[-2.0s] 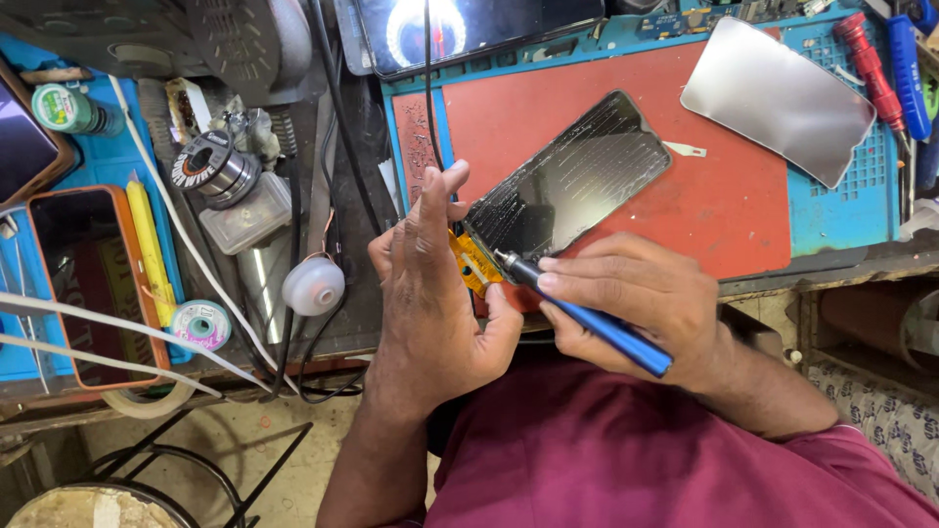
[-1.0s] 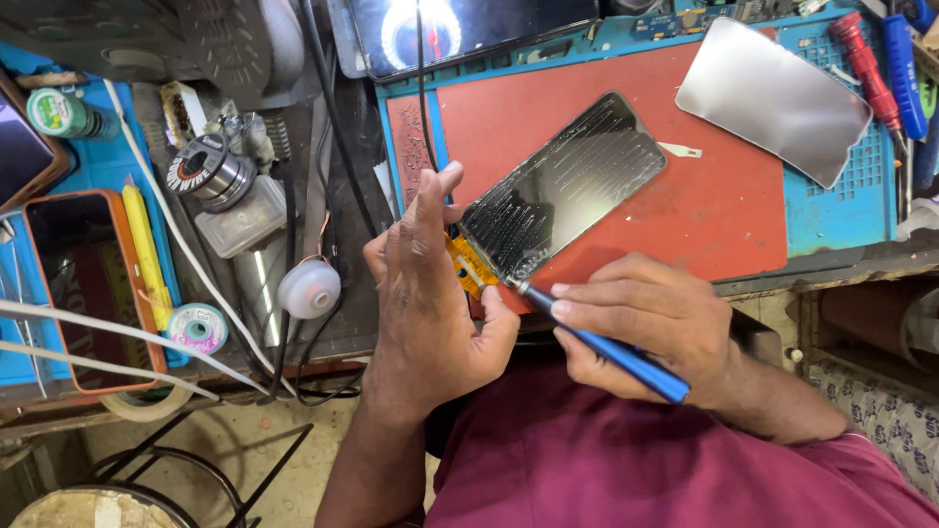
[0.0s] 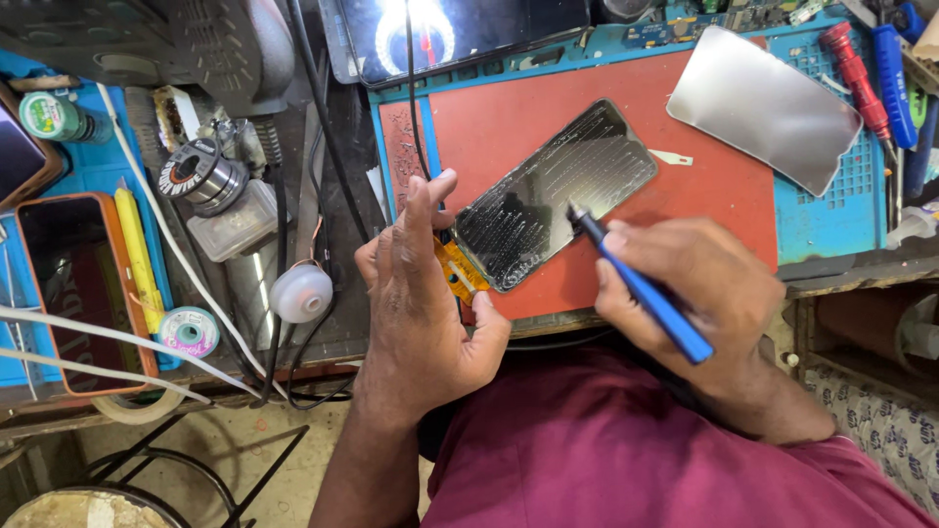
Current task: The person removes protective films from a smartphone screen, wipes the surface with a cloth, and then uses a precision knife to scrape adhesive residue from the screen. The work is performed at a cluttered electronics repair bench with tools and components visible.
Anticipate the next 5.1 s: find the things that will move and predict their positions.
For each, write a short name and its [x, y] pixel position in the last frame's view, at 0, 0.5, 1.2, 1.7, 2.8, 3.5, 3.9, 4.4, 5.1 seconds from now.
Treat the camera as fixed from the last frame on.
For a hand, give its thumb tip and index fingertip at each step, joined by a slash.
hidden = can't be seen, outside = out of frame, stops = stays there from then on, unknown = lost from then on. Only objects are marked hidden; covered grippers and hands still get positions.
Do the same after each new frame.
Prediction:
blue-handled precision knife: [640, 285] [619, 296] [616, 260] [595, 262] [575, 281] [580, 313] [654, 283] [642, 316] [679, 297]
right hand: [611, 271]/[624, 238] [577, 293]/[580, 259] [581, 249]/[595, 210] [562, 255]/[573, 220] [548, 289]/[543, 241] [561, 304]/[561, 264] [618, 273]/[630, 240] [608, 303]/[620, 266] [633, 285]/[649, 251]

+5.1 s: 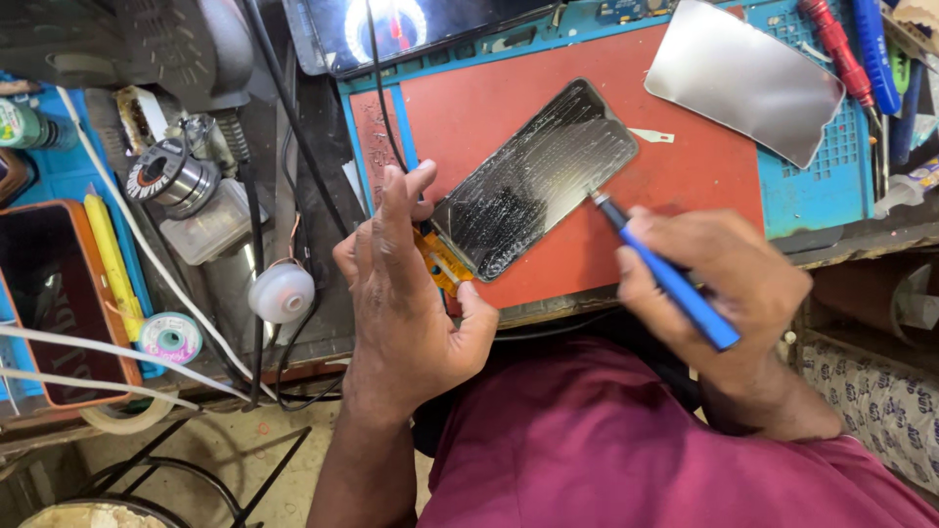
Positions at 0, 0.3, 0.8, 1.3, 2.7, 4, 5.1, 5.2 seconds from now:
blue-handled precision knife: [665, 271] [619, 314] [628, 307] [636, 321] [566, 335] [549, 319] [525, 270] [530, 273]
right hand: [619, 262]/[633, 226] [584, 300]/[593, 268] [587, 293]/[602, 260] [601, 303]/[618, 273] [525, 319]/[529, 293] [510, 304]/[513, 274] [485, 269]/[488, 229] [491, 272]/[493, 230]

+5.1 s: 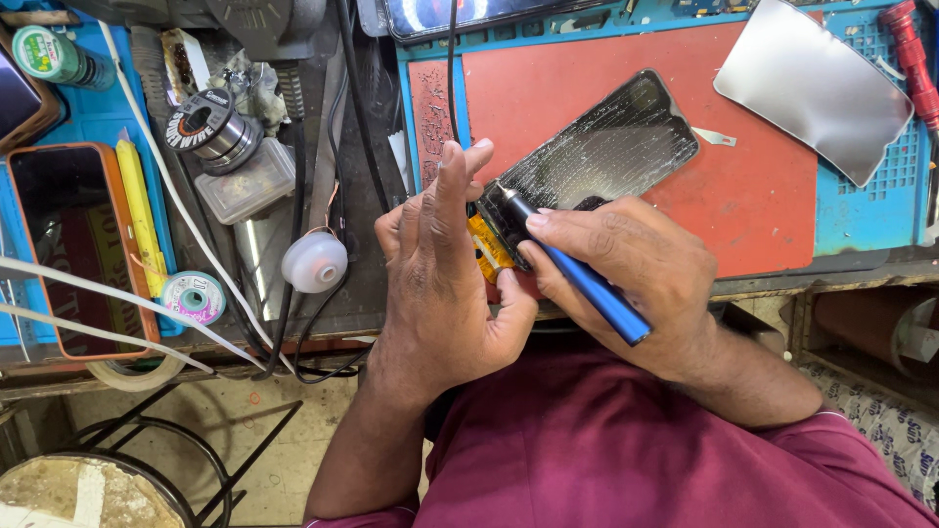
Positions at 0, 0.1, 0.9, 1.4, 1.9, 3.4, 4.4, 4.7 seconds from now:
blue-handled precision knife: [574, 265] [578, 269] [640, 304] [608, 266] [628, 259] [669, 234] [680, 205] [711, 193]
right hand: [530, 261]/[542, 220] [535, 265]/[548, 221] [592, 287]/[607, 254] [559, 255]/[573, 220] [582, 243]/[599, 211] [623, 219]/[639, 181] [632, 189]/[654, 151] [660, 176]/[686, 145]

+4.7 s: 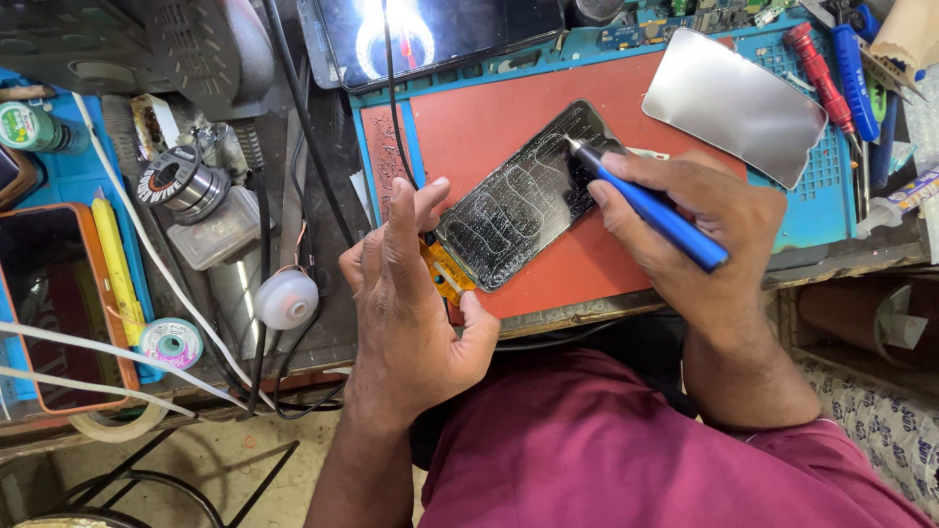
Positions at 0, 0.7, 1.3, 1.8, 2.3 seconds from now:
blue-handled precision knife: [646, 202] [669, 215] [670, 188] [670, 197] [672, 215]
right hand: [599, 190]/[617, 161] [621, 201]/[638, 164] [622, 173]/[642, 146] [620, 180]/[639, 150] [626, 196]/[641, 164]

